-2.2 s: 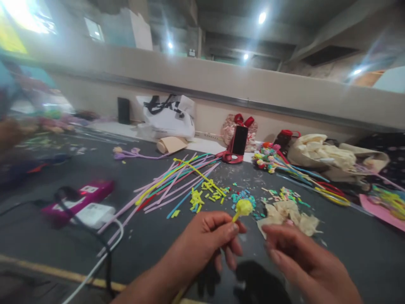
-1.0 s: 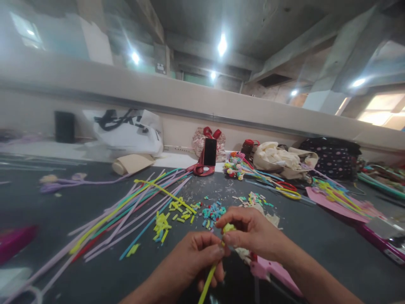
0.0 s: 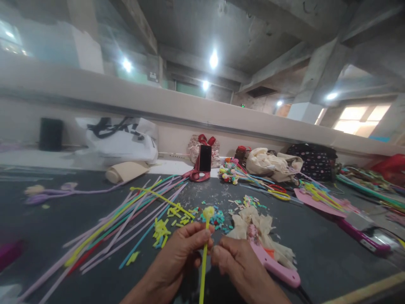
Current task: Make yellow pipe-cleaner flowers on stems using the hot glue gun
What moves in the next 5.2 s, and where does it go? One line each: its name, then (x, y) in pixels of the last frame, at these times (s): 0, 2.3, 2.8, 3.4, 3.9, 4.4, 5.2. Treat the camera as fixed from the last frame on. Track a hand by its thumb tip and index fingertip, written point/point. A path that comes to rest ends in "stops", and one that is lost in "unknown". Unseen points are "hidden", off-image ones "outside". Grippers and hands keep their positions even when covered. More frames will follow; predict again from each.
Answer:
yellow pipe-cleaner flower on stem: (206, 241) (187, 233) (196, 243) (232, 265) (236, 265) (234, 261) (208, 248)
left hand: (214, 230)/(212, 233) (194, 218)/(195, 220) (207, 224)/(204, 230) (230, 278)/(232, 280) (230, 289)/(235, 286) (229, 289)/(234, 285) (213, 233)/(212, 246)

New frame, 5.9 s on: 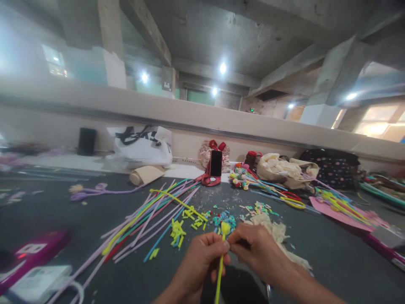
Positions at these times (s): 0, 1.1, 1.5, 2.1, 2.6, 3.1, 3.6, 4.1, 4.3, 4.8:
yellow pipe-cleaner flower on stem: (222, 253) (222, 248) (222, 249) (222, 248) (221, 248) (220, 251) (218, 248) stops
left hand: (230, 243)/(225, 251) (229, 239)/(225, 251) (230, 240)/(225, 253) (232, 241)/(228, 253) (231, 241)/(226, 251) (228, 240)/(222, 251) (226, 235)/(221, 245) (225, 235)/(222, 244) (224, 233)/(221, 245) (226, 236)/(224, 247)
right hand: (234, 245)/(229, 252) (231, 245)/(230, 246) (230, 243)/(231, 249) (232, 242)/(229, 246) (230, 241)/(228, 246) (231, 246)/(224, 246) (232, 242)/(232, 246) (226, 238)/(227, 243) stops

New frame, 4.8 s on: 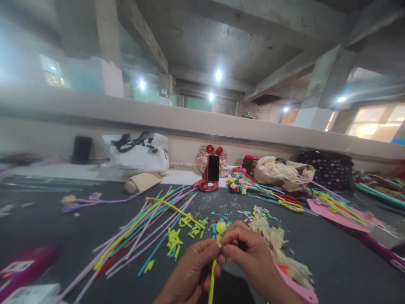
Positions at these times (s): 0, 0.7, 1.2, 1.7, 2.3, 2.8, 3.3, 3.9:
yellow pipe-cleaner flower on stem: (216, 254) (213, 254) (214, 256) (214, 257) (216, 265) (220, 264) (249, 254) (251, 255)
pink hot glue gun: (288, 279) (288, 279) (288, 279) (288, 279) (288, 279) (277, 271) (280, 268) (343, 242)
small yellow pipe-cleaner piece: (220, 245) (220, 245) (220, 246) (222, 247) (226, 249) (230, 255) hidden hidden
left hand: (222, 244)/(221, 255) (220, 240)/(219, 258) (222, 242)/(220, 255) (222, 242)/(221, 259) (225, 246)/(223, 264) (228, 249)/(226, 268) (256, 241)/(255, 247) (261, 244)/(257, 250)
right hand: (224, 246)/(221, 251) (220, 239)/(222, 257) (224, 249)/(224, 260) (227, 239)/(224, 249) (258, 234)/(265, 245) (294, 292)/(284, 276) (293, 290)/(283, 276) (347, 256)/(331, 253)

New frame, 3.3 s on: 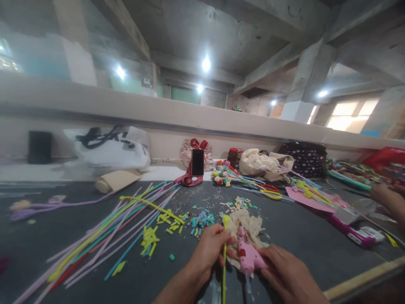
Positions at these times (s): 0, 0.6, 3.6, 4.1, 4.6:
yellow pipe-cleaner flower on stem: (225, 245) (227, 246) (234, 249) (226, 241) (232, 244)
pink hot glue gun: (251, 256) (307, 226) hidden hidden (250, 260)
left hand: (232, 232)/(231, 237) (237, 235)/(233, 240) (239, 253)/(238, 265) (233, 232)/(230, 251) (240, 234)/(237, 258)
right hand: (265, 272)/(257, 261) (311, 237)/(299, 236) unknown

